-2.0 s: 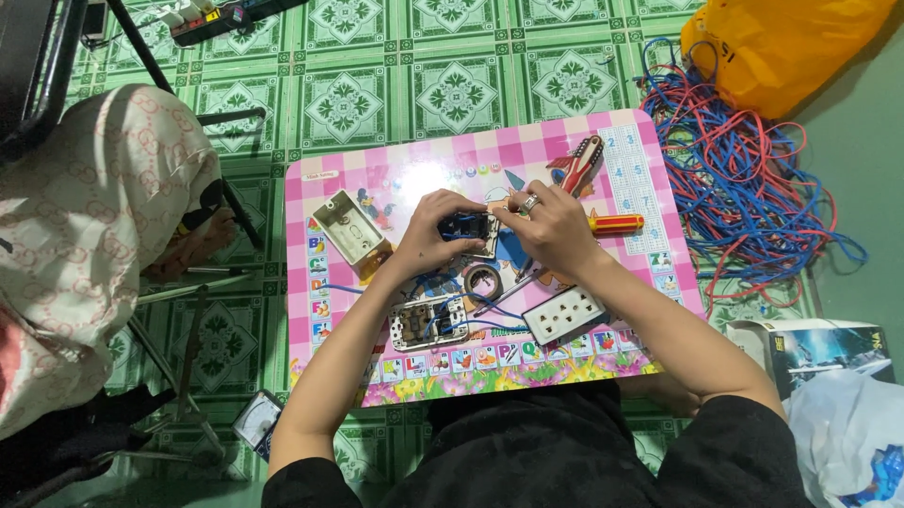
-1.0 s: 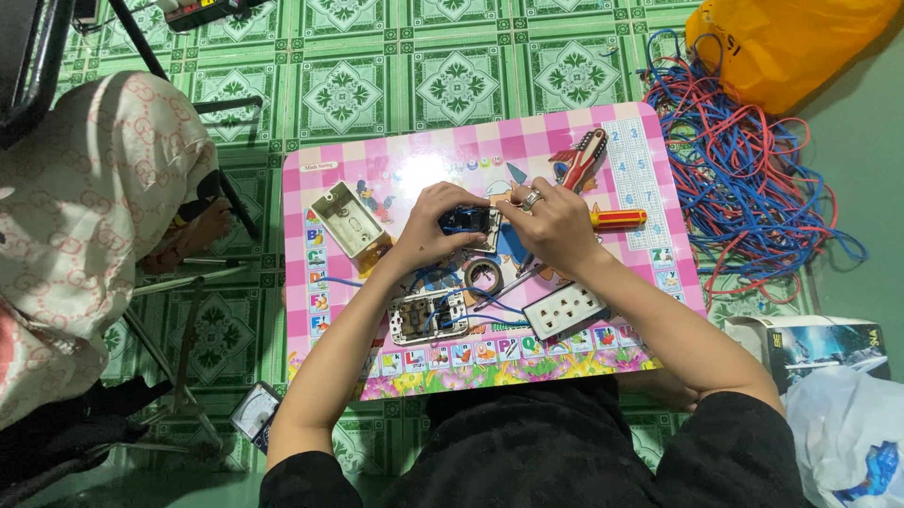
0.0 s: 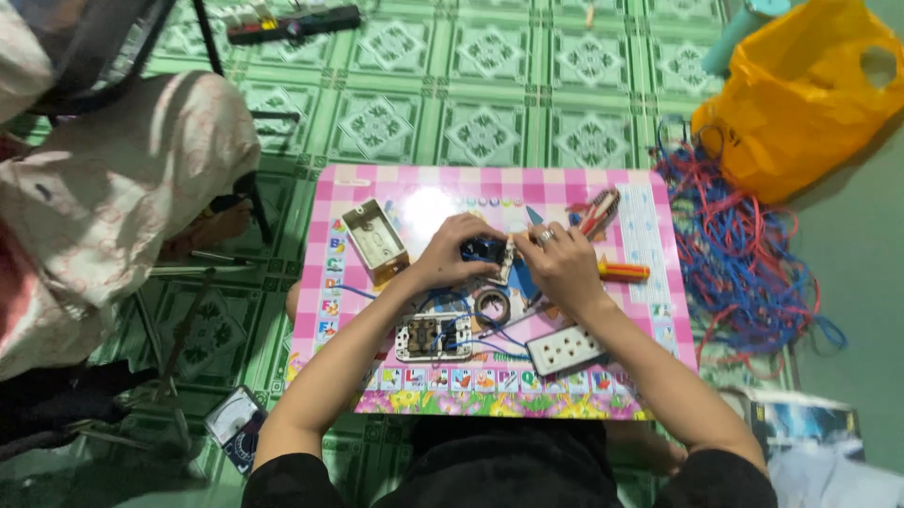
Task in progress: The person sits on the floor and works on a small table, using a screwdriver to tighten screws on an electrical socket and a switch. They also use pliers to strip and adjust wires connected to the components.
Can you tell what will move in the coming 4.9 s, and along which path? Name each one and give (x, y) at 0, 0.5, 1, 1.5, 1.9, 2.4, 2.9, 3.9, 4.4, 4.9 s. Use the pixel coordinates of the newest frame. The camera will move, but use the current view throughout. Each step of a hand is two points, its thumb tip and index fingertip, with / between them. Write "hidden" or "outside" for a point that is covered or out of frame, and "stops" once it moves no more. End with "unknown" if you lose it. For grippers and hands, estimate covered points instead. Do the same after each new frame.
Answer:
white switch panel with black modules: (484, 253) (485, 265) (483, 264) (483, 265) (484, 264) (485, 258) (480, 255) (487, 267) stops
left hand: (505, 272)/(505, 237) (506, 278)/(508, 244) (505, 278)/(509, 245) (504, 277)/(509, 246) (505, 277)/(507, 245) (502, 276)/(497, 240) (502, 270)/(492, 245) (495, 254)/(498, 250) stops
right hand: (520, 239)/(518, 239) (528, 248)/(524, 250) (529, 248)/(525, 249) (528, 250)/(522, 252) (528, 246)/(522, 250) (503, 281)/(505, 240) (498, 275)/(501, 243) (505, 281)/(506, 247) (500, 279)/(506, 250) (544, 261)/(541, 257)

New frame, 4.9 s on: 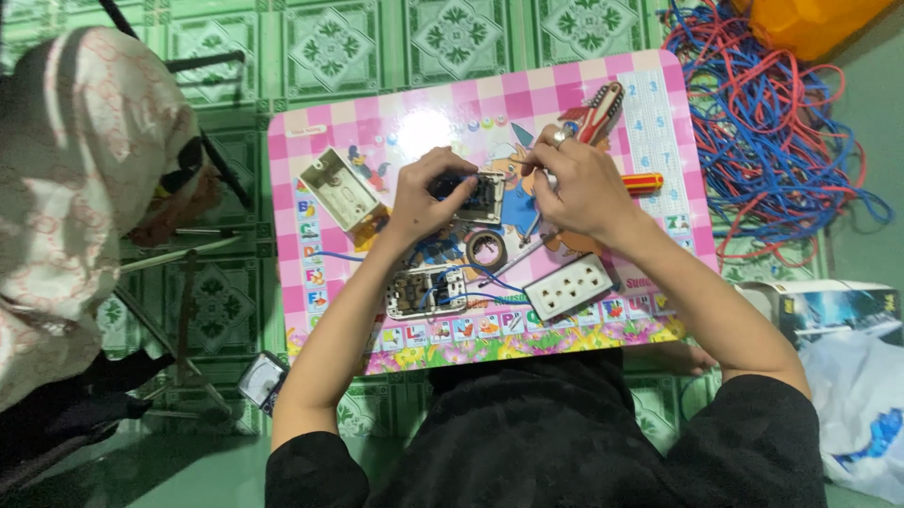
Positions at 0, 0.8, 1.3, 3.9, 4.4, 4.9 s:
white switch panel with black modules: (472, 195) (467, 192) (470, 193) (471, 183) (471, 183) (483, 175)
yellow and red screwdriver: (637, 182) (637, 182) (603, 192) (610, 177) (610, 166) (692, 110)
right hand: (533, 176)/(529, 171) (507, 246)/(501, 244) (570, 170)/(564, 171) (626, 138)/(627, 133) (608, 149)/(608, 143) (589, 175)/(620, 86)

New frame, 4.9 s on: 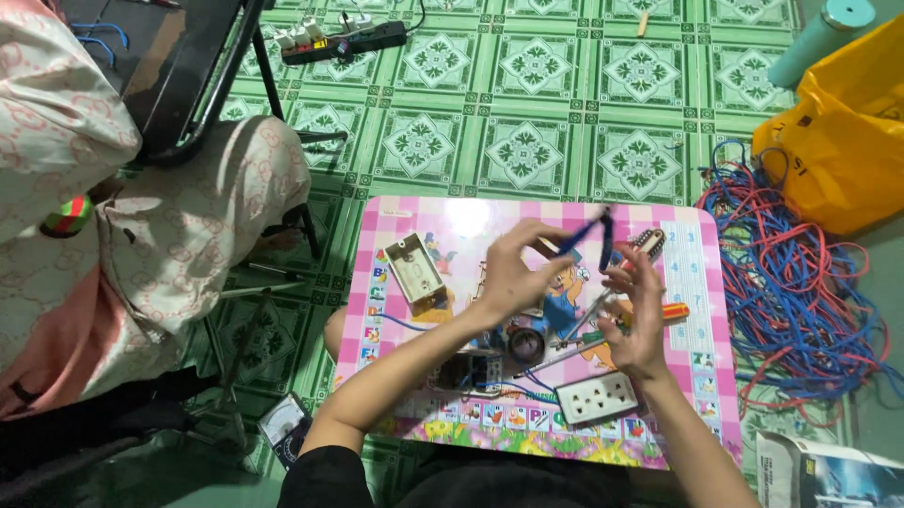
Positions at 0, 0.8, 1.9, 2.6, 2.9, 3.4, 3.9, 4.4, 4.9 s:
white switch panel with black modules: (505, 293) (526, 285) (531, 271) (532, 272) (535, 280) (536, 289) (533, 282) stops
blue-handled pliers: (593, 236) (636, 290) (613, 290) (578, 279) (573, 282) (572, 268) (569, 262) stops
left hand: (577, 261)/(570, 233) (529, 275)/(536, 262) (540, 258)/(548, 254) (531, 255)/(531, 247) (535, 256)/(540, 252) stops
right hand: (599, 325)/(638, 252) (619, 311)/(626, 262) (601, 302)/(597, 276) (567, 281)/(570, 251) (563, 289)/(568, 258) (571, 279)/(567, 252) (567, 272)/(564, 246) stops

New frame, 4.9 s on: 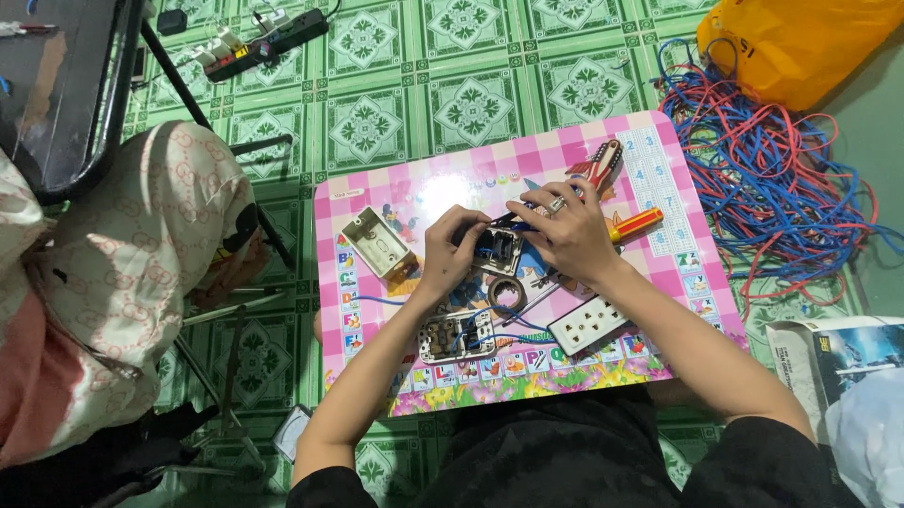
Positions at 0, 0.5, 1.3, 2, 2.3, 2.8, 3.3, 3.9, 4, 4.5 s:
blue-handled pliers: (516, 217) (518, 229) (517, 227) (516, 227) (516, 234) (517, 239) (517, 236) (522, 254) (524, 254) (527, 230)
right hand: (519, 228)/(511, 204) (520, 235)/(511, 214) (518, 236)/(512, 214) (519, 236)/(511, 213) (508, 244)/(505, 221) (507, 248)/(507, 231) (507, 243)/(509, 226) (516, 238)/(506, 247) (518, 238)/(508, 253) (522, 236)/(520, 234)

